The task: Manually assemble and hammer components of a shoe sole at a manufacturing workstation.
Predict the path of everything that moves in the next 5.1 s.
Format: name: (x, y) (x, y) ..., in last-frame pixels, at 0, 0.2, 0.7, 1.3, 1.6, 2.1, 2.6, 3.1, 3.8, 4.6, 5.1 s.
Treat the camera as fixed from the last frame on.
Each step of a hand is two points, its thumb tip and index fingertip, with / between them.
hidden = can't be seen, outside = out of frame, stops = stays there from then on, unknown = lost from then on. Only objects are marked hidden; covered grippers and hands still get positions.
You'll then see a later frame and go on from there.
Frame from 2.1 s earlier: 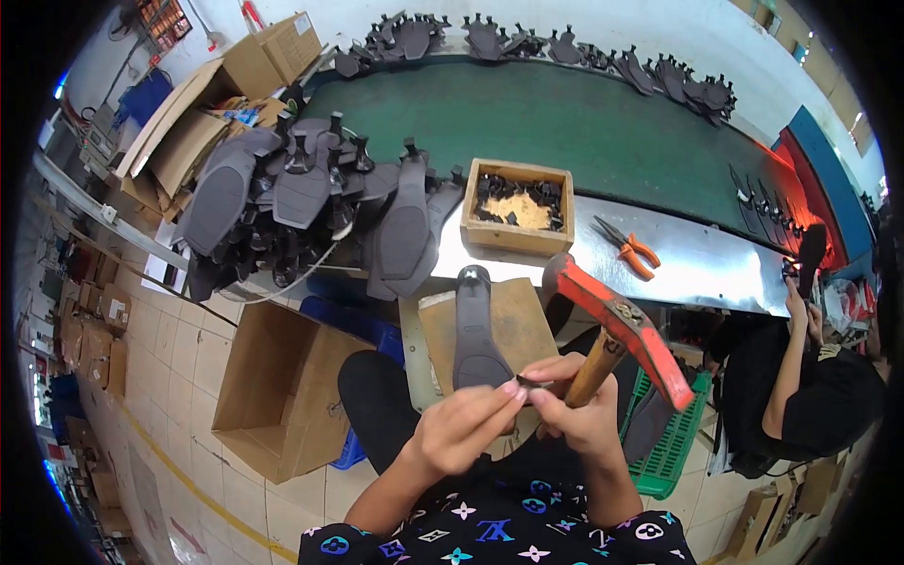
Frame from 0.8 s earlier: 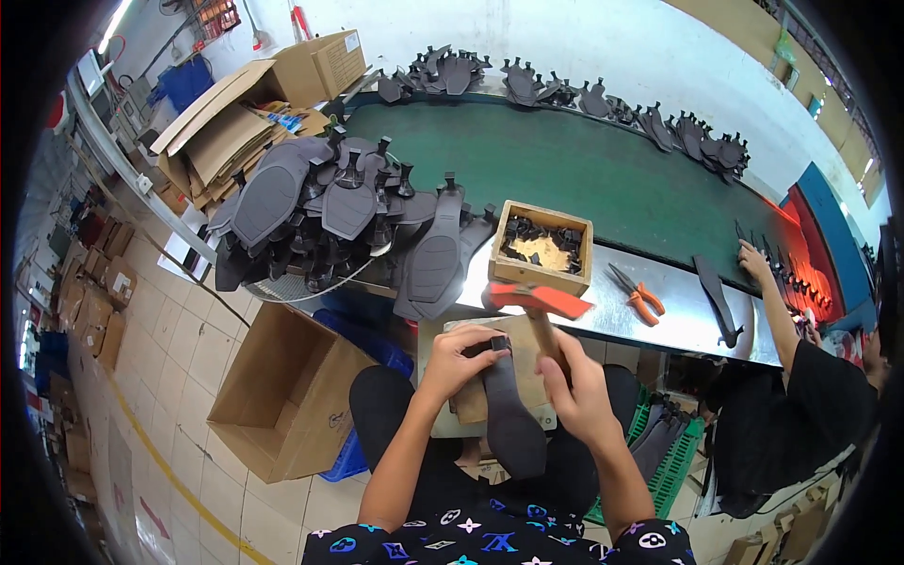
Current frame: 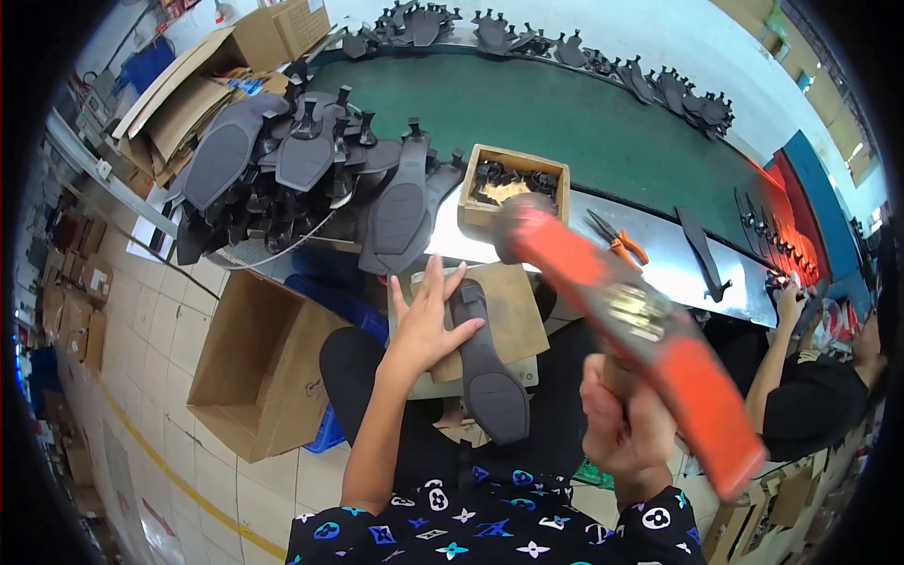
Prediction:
red-headed hammer with wooden handle: (629, 339) (521, 326) (491, 347) (491, 347) (491, 347) (491, 347) (491, 347) (491, 347) (500, 347) (639, 360) (641, 318)
black high-heel shoe sole: (487, 367) (494, 370) (502, 491) (494, 547) (488, 554) (508, 533) (561, 463) (410, 201) (420, 198) stops
black high-heel shoe sole: (701, 251) (701, 251) (701, 251) (701, 251) (701, 251) (701, 251) (701, 251) (699, 255) (389, 293) (484, 328) (484, 328)
small black heel tip: (470, 291) (477, 314) (511, 426) (557, 517) (555, 526) hidden hidden hidden hidden hidden hidden
left hand: (476, 323)/(445, 257) (489, 312)/(480, 269) (512, 452)/(528, 456) (533, 529)/(531, 537) (528, 538)/(524, 536) (528, 496)/(539, 478) (531, 484)/(555, 449) (391, 188)/(383, 165) (421, 311)/(361, 250) (499, 211)/(500, 206) (531, 235)/(532, 222)
right hand: (568, 382)/(574, 335) (537, 354)/(537, 309) (521, 403)/(500, 370) (558, 518)/(547, 494) (559, 529)/(547, 502) (531, 480)/(500, 459) (623, 419)/(625, 389) (712, 276)/(718, 275) (544, 369)/(547, 320) (619, 350)/(612, 339) (615, 318)/(599, 290)

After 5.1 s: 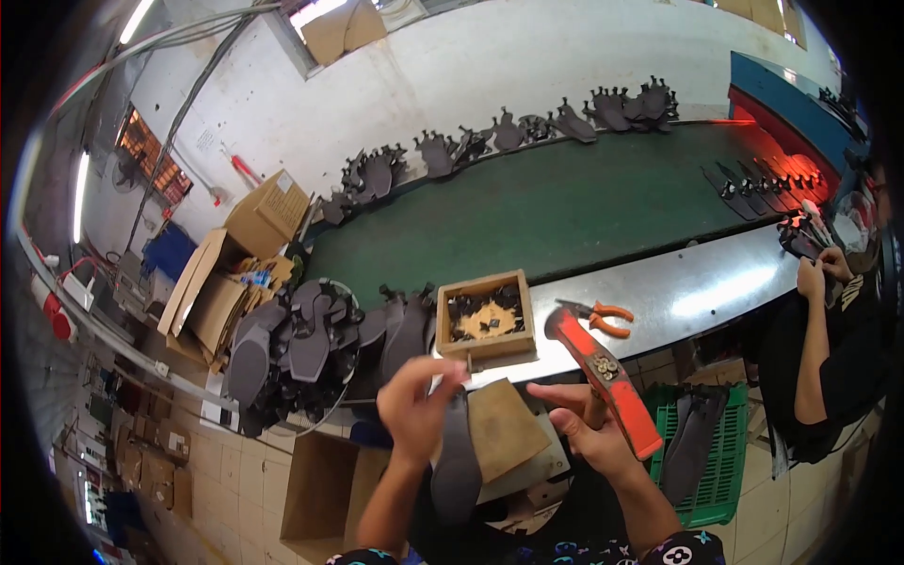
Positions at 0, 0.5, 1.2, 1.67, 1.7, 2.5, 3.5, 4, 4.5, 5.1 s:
red-headed hammer with wooden handle: (600, 393) (554, 471) (478, 398) (463, 420) (464, 416) (476, 436) (499, 435) stops
black high-heel shoe sole: (455, 463) (455, 463) (493, 476) (498, 477) (499, 477) (493, 476) outside outside (414, 376) (402, 345)
black high-heel shoe sole: hidden hidden hidden hidden hidden hidden hidden (532, 396) (707, 258) (354, 494)
small black heel tip: (462, 376) (462, 500) (468, 417) (469, 418) (469, 418) (471, 418) (499, 515) outside hidden hidden
left hand: (457, 374)/(449, 366) (462, 496)/(438, 498) (472, 424)/(463, 410) (472, 425)/(465, 408) (473, 425)/(466, 407) (475, 436)/(452, 396) (496, 540)/(511, 530) outside (403, 368)/(389, 341) (402, 481)/(353, 447)
right hand: (549, 415)/(539, 391) (472, 512)/(481, 498) (475, 418)/(472, 404) (480, 429)/(468, 417) (477, 429)/(467, 417) (484, 471)/(471, 428) (516, 452)/(498, 429) outside (737, 286)/(747, 270) (475, 472)/(496, 392)

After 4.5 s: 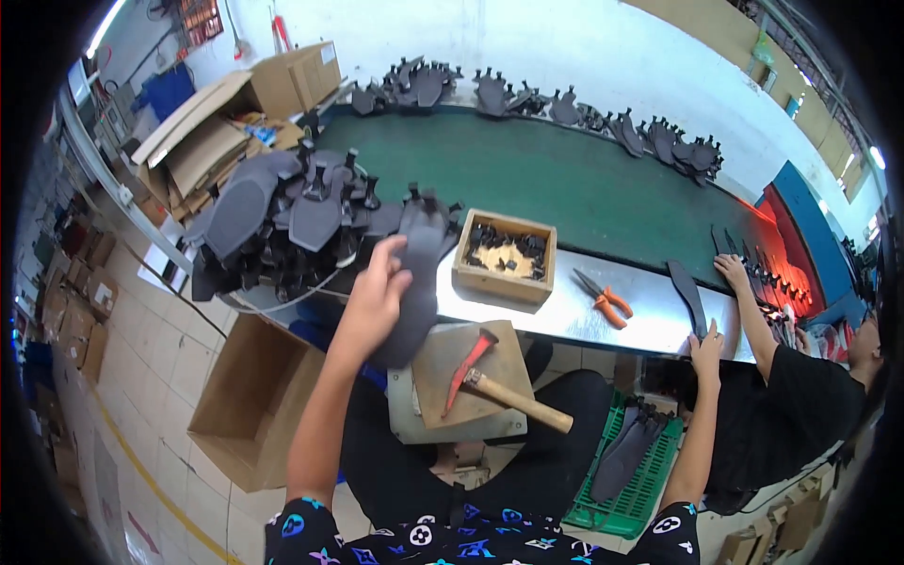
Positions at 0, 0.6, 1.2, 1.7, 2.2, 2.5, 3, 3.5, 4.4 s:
red-headed hammer with wooden handle: (492, 387) (492, 387) (661, 473) (602, 334) (522, 302) (476, 320) (453, 355) (489, 334) (504, 369)
black high-heel shoe sole: (412, 290) (401, 251) stops
black high-heel shoe sole: (689, 298) (366, 411) (463, 396) (463, 396) (445, 392) (456, 415) (468, 424) (466, 420) (473, 416)
small black heel tip: hidden hidden hidden (526, 298) (486, 318) (457, 343) (455, 347) (454, 350) hidden
left hand: (405, 277)/(402, 243) (403, 405)/(355, 349) (494, 269)/(500, 243) (523, 295)/(515, 297) (447, 313)/(433, 299) (459, 353)/(455, 335) (450, 364)/(450, 341) (456, 364)/(455, 345) (465, 373)/(452, 320)
right hand: (704, 333)/(717, 325) (452, 412)/(514, 332) (634, 455)/(618, 448) (556, 340)/(559, 323) (491, 330)/(490, 317) (471, 344)/(468, 331) (475, 366)/(457, 347) (495, 372)/(493, 343) (509, 412)/(506, 370)

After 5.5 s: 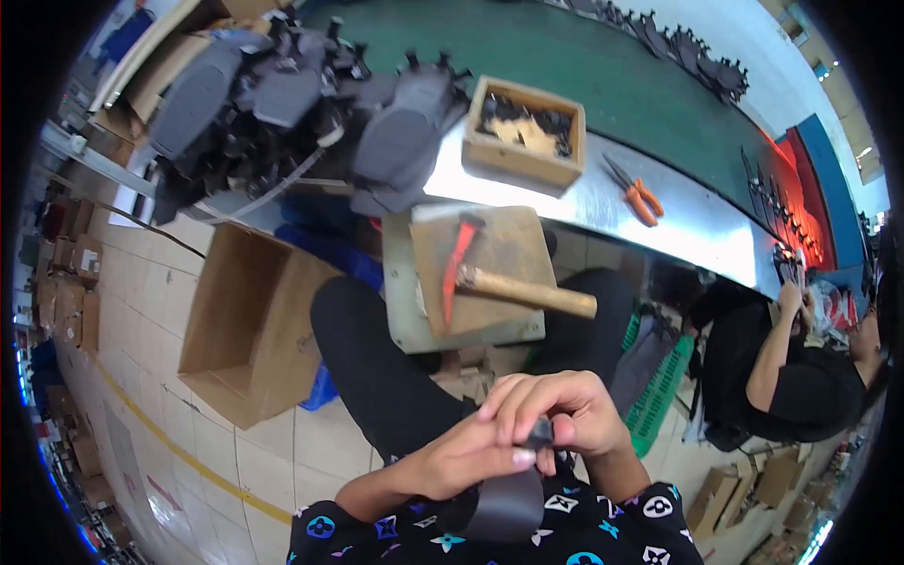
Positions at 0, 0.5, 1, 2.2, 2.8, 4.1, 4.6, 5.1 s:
red-headed hammer with wooden handle: (492, 284) (492, 284) (492, 284) (492, 284) (492, 284) (633, 350) stops
black high-heel shoe sole: (506, 497) (375, 138) (380, 131) stops
left hand: (528, 458)/(552, 456) (398, 57)/(376, 11) (396, 207)/(412, 203) (427, 259)/(417, 219) (397, 250)/(394, 221) (638, 262)/(642, 258) (572, 309)/(572, 299) (553, 318)/(554, 299)
right hand: (590, 454)/(519, 459) (622, 295)/(619, 280) (576, 248)/(531, 246) (560, 275)/(534, 248) (591, 279)/(583, 264) (609, 327)/(609, 356) (619, 322)/(621, 327) (622, 328)/(627, 323)

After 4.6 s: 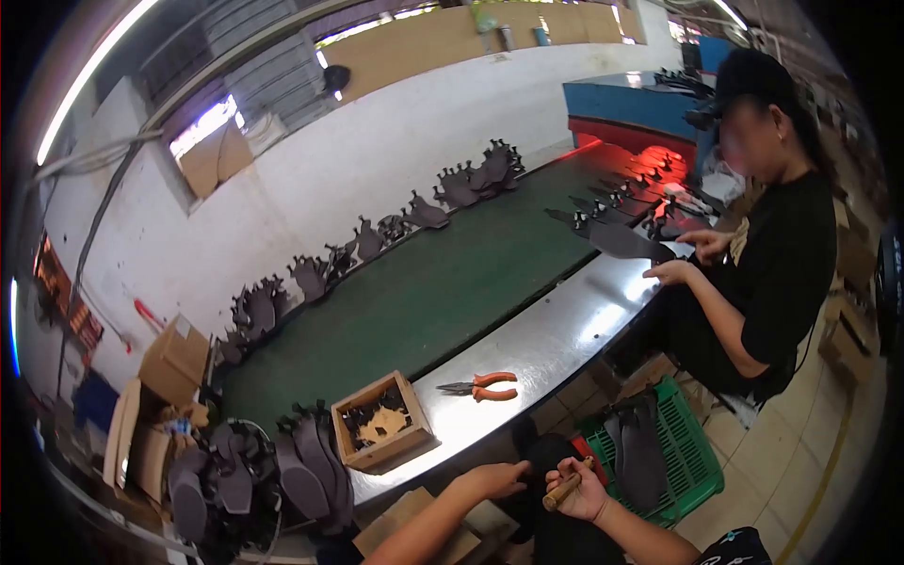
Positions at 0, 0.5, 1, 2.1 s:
black high-heel shoe sole: (630, 243) (630, 243) (630, 243) (546, 333)
left hand: (526, 486)/(525, 476) (523, 500)/(520, 483) (524, 505)/(514, 451) (602, 321)/(591, 315)
right hand: (573, 456)/(572, 462) (578, 458)/(572, 457) (578, 453)/(561, 454) (564, 483)/(541, 491)

